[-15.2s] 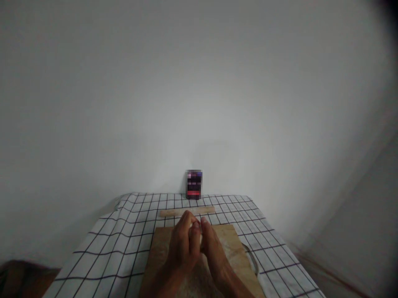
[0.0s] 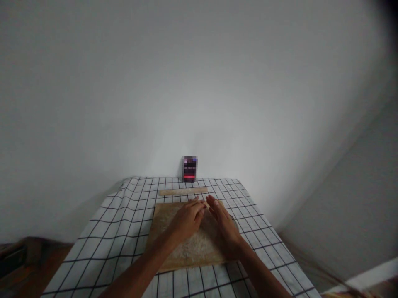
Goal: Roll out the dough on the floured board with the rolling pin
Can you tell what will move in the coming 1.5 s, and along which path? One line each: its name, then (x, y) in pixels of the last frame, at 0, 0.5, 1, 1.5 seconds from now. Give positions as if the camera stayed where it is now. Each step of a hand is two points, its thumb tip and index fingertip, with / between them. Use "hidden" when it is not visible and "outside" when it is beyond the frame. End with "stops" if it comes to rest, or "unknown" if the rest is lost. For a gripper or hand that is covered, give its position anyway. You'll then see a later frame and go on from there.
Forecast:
pale lump of dough: (202, 210) (200, 214) (198, 217) (196, 221)
left hand: (203, 209)/(210, 206) (203, 220)/(212, 218) unknown
right hand: (216, 202)/(207, 196) (219, 192)/(211, 193) (180, 212)/(183, 216) (204, 188)/(200, 190)

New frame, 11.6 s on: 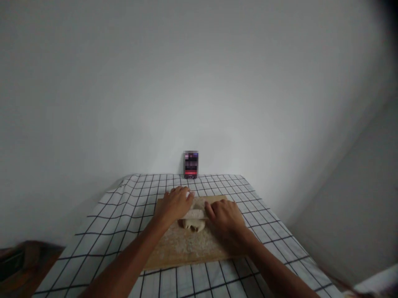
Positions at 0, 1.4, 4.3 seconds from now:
wooden rolling pin: (195, 214) (196, 208) (198, 201)
right hand: (206, 204)/(213, 215) (211, 198)/(213, 206) (210, 189)/(211, 193)

